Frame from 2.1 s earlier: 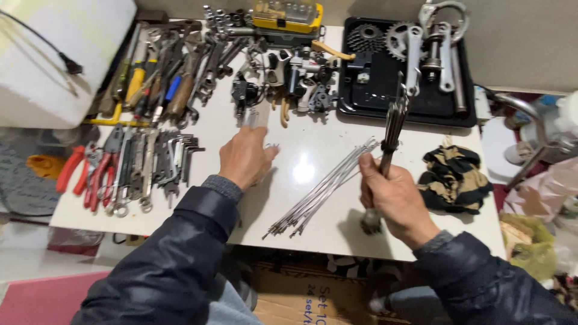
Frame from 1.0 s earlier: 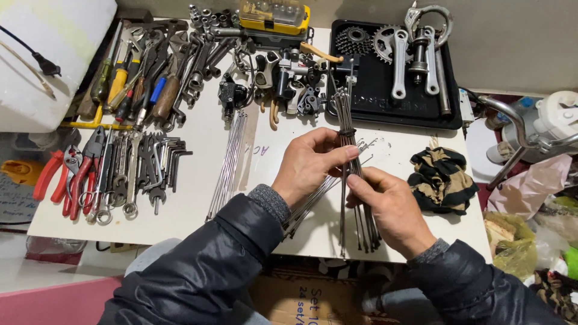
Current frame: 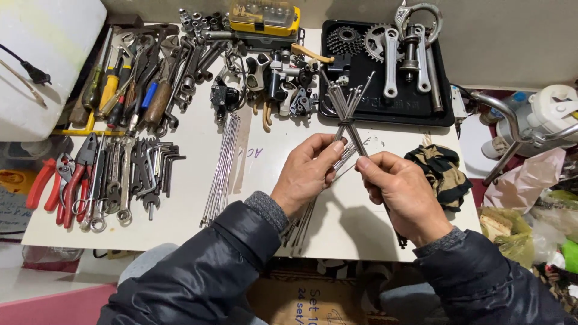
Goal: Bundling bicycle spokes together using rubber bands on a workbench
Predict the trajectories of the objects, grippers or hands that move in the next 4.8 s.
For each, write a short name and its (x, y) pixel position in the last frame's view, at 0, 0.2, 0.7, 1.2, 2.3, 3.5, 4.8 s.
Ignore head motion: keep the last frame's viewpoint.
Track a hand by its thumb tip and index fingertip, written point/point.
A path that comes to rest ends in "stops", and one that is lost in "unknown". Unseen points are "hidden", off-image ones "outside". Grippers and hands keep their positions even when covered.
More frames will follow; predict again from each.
spoke bundle tied with black band: (350, 149) (352, 147) (357, 161) (362, 158) (378, 151) (390, 155) (390, 156)
left hand: (340, 143)/(343, 142) (342, 147)/(346, 145) (352, 167)/(351, 175) (366, 174)/(360, 186) (369, 178)/(365, 185) (360, 179)/(353, 178) (314, 120)/(329, 129)
right hand: (359, 159)/(358, 173) (364, 157)/(363, 167) (371, 159)/(375, 121) (377, 150)/(368, 130) (386, 139)/(383, 124) (384, 135)/(386, 140) (375, 148)/(381, 150)

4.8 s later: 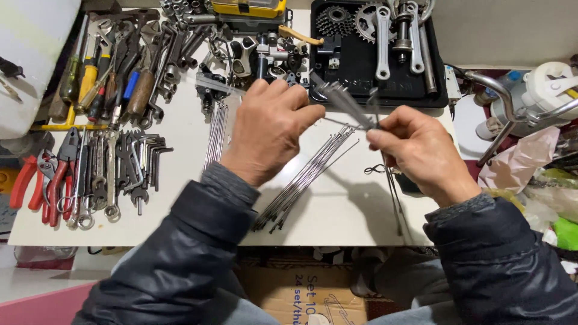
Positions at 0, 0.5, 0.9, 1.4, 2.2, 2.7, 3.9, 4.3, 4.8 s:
spoke bundle tied with black band: (381, 140) (374, 155) (392, 138) (399, 133) (362, 131) (368, 121) (380, 128) (387, 131) (379, 136)
a few loose steel spokes: (280, 104) (282, 152) (220, 169) (213, 163) hidden hidden hidden hidden hidden
small bunch of steel spokes: hidden hidden hidden hidden hidden hidden (287, 144) (295, 148) (283, 130)
left hand: (301, 105)/(317, 114) (283, 154)/(306, 148) (244, 142)/(250, 138) (219, 134)/(209, 132) (343, 158)/(342, 164) (344, 164)/(350, 162) (307, 138)/(309, 141) (309, 142)/(310, 150) (292, 127)/(298, 123)
right hand: (367, 132)/(372, 134) (367, 149)/(376, 151) (389, 111)/(394, 121) (397, 98)/(403, 111) (359, 115)/(363, 105) (371, 110)/(403, 68) (380, 121)/(371, 122) (386, 115)/(382, 124) (381, 113)/(361, 117)

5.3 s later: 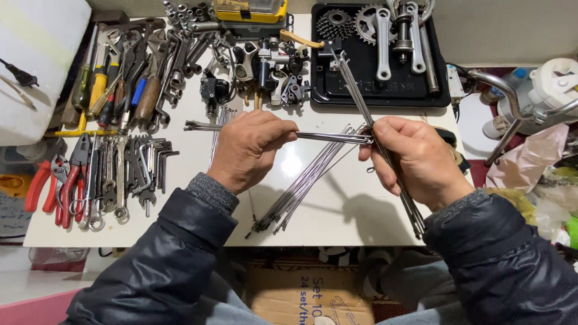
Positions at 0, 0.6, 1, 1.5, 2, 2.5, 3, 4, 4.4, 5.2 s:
spoke bundle tied with black band: (379, 144) (403, 143) (397, 148) (393, 151) (406, 137) (399, 142) (373, 151) (315, 142) (317, 141) (332, 151)
small bunch of steel spokes: (280, 133) (237, 155) (229, 167) hidden hidden hidden hidden hidden hidden hidden
pile of loose steel spokes: (217, 149) (217, 149) (220, 173) (216, 167) (215, 164) (215, 169) (217, 167) (207, 164) stops
left hand: (293, 130)/(300, 130) (247, 135)/(250, 139) (228, 150)/(227, 152) (225, 161)/(219, 138) (217, 152)/(214, 146) (216, 147)/(212, 149) (216, 146)/(208, 143) (311, 116)/(307, 123) (317, 129)/(313, 120) (331, 145)/(325, 136)
right hand: (378, 120)/(365, 141) (407, 101)/(386, 116) (399, 106)/(380, 121) (392, 111)/(388, 126) (378, 120)/(392, 159) (383, 109)/(361, 162) (339, 141)/(334, 179) (330, 171)/(329, 170) (332, 162)/(324, 165) (334, 152)/(328, 154)

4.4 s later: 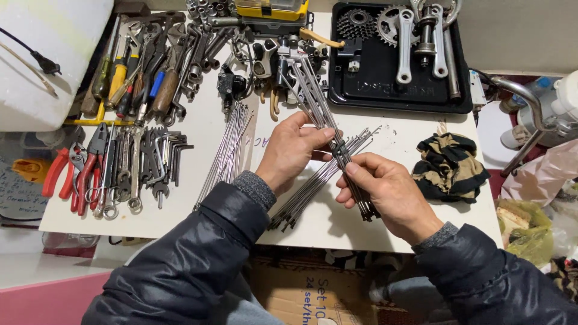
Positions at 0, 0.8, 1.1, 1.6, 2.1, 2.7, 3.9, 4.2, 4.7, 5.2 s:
spoke bundle tied with black band: (334, 143) (349, 153) (349, 151) (334, 146) (347, 144) (365, 123) (374, 132) (375, 132) (374, 136) (382, 134)
left hand: (335, 130)/(331, 121) (348, 147)/(341, 138) (346, 138)/(340, 130) (334, 122)/(327, 115) (345, 135)/(333, 113) (371, 173)/(360, 134) (377, 165)/(371, 151) (371, 162)/(370, 155) (359, 165)/(363, 150) (360, 169)/(360, 159)
right hand: (348, 164)/(339, 167) (351, 154)/(344, 156) (352, 152)/(343, 153) (343, 166)/(337, 169) (348, 162)/(343, 161) (361, 144)/(356, 143) (369, 151)/(371, 157) (369, 153)/(371, 161) (370, 150)/(365, 153) (381, 137)/(375, 147)

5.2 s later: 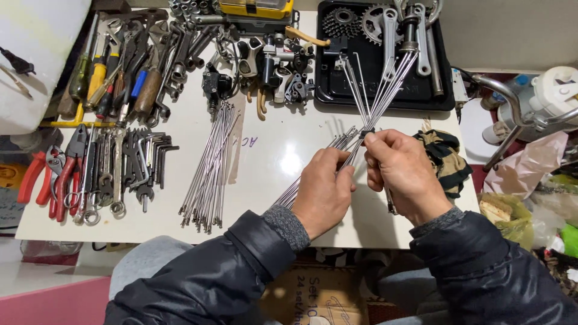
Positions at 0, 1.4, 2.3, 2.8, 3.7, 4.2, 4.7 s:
spoke bundle tied with black band: (368, 131) (391, 118) (410, 106) (419, 103) (418, 108) (435, 104) (416, 120)
left hand: (348, 166)/(348, 156) (350, 175)/(347, 173) (342, 183)/(340, 185) (329, 169)/(336, 158) (368, 172)/(363, 173) (363, 176)/(360, 177) (372, 172)/(375, 176)
right hand: (368, 134)/(362, 145) (387, 105)/(388, 117) (405, 88)/(404, 105) (409, 87)/(419, 108) (405, 101)/(412, 105) (420, 101)/(444, 101) (390, 130)/(416, 114)

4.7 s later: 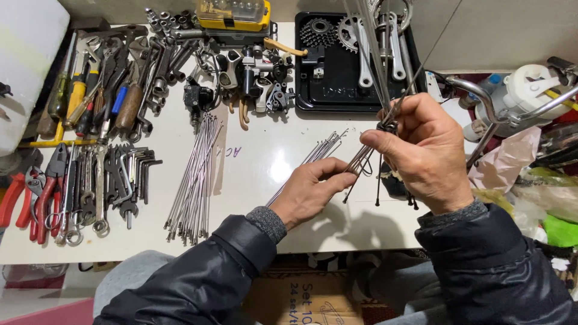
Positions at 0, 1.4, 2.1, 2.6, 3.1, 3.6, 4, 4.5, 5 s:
spoke bundle tied with black band: (388, 125) (380, 127) (375, 123) (355, 129) (338, 140) (317, 149) (317, 155) (316, 150) (306, 155)
left hand: (352, 177)/(356, 180) (353, 180)/(354, 186) (353, 179)/(357, 183) (332, 173)/(333, 174) (322, 157)/(322, 157) (306, 132)/(312, 138) (321, 142)/(312, 145) (298, 123)/(301, 128) (288, 102)/(279, 105)
right hand: (364, 136)/(387, 120) (359, 142)/(376, 128) (369, 119)/(379, 113) (346, 133)/(352, 117) (339, 145)/(333, 139) (322, 168)/(315, 155) (322, 167)/(314, 167) (322, 165)/(316, 167) (313, 179)/(301, 173)

